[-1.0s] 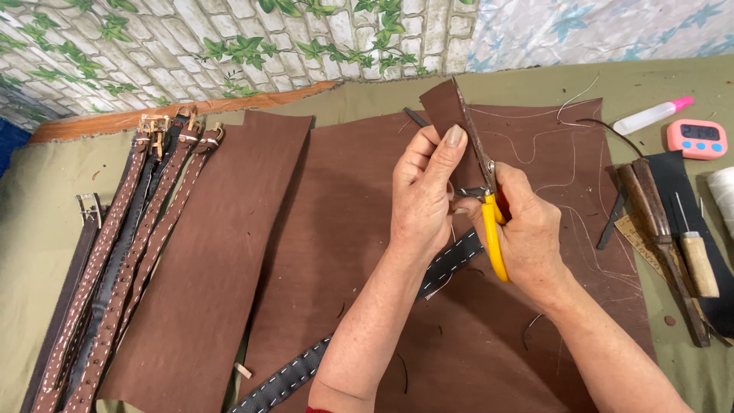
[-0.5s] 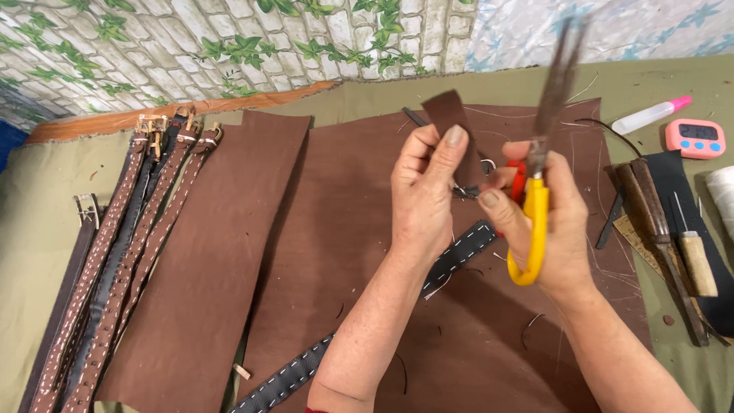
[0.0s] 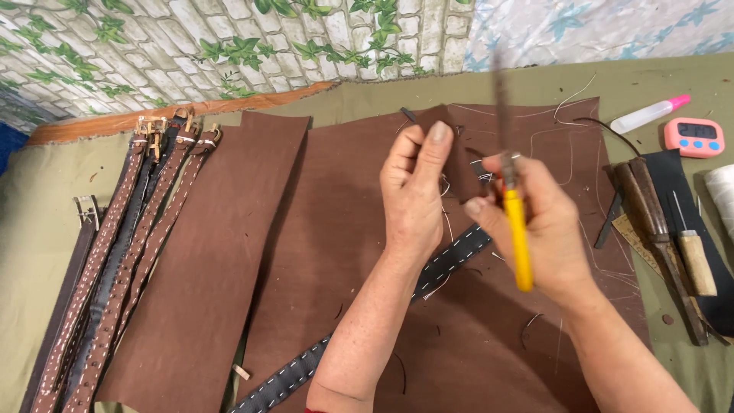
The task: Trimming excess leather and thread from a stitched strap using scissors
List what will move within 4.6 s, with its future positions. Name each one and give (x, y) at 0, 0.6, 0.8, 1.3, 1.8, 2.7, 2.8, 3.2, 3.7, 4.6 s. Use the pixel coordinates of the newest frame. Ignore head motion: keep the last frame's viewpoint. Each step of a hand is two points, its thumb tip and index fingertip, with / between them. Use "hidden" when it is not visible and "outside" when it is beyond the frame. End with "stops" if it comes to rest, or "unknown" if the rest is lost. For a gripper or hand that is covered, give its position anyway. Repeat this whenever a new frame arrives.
scissors with yellow and red handles: (509, 178) (473, 189) (474, 189) (477, 187) (484, 182) (481, 185) (482, 185) (487, 184) (544, 151) (547, 142)
small brown leather strip: (453, 153) (441, 158) (445, 159) (448, 157) (456, 153) (454, 159) (454, 160) (458, 160) (464, 152) (480, 154)
left hand: (442, 129)/(441, 146) (424, 131)/(430, 143) (431, 132)/(436, 143) (430, 131)/(437, 143) (445, 132)/(445, 149) (443, 132)/(446, 125) (444, 132)/(446, 125) (455, 133)/(457, 127) (449, 132)/(448, 129) (460, 136)/(455, 144)
right hand: (471, 208)/(487, 169) (437, 228)/(476, 176) (441, 226)/(478, 173) (446, 210)/(475, 174) (446, 213)/(483, 169) (447, 211)/(480, 173) (447, 211)/(478, 174) (450, 213)/(485, 172) (491, 196)/(519, 145) (505, 193)/(516, 152)

